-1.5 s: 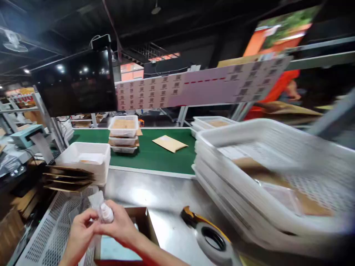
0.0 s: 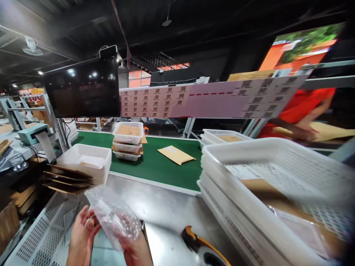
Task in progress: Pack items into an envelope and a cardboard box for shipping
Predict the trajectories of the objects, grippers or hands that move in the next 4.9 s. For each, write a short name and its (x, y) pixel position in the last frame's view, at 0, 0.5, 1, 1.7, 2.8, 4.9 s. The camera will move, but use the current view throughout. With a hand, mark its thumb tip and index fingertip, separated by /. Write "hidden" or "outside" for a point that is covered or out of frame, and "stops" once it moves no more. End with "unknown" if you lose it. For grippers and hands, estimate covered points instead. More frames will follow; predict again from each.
brown cardboard box: (118, 251) (118, 251) (118, 251) (118, 251) (118, 251) (125, 248)

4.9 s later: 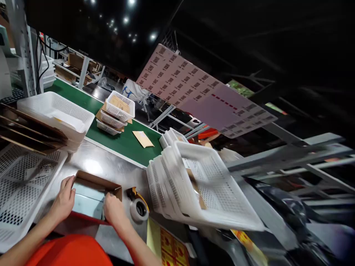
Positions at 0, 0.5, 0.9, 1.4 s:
brown cardboard box: (94, 198) (94, 194) (89, 200) (108, 206)
left hand: (73, 186)/(74, 176) (89, 211)/(85, 201) (81, 195)/(85, 187) (96, 194)/(103, 193)
right hand: (108, 206)/(107, 199) (94, 228)/(100, 218) (118, 202)/(121, 192) (150, 210)/(144, 203)

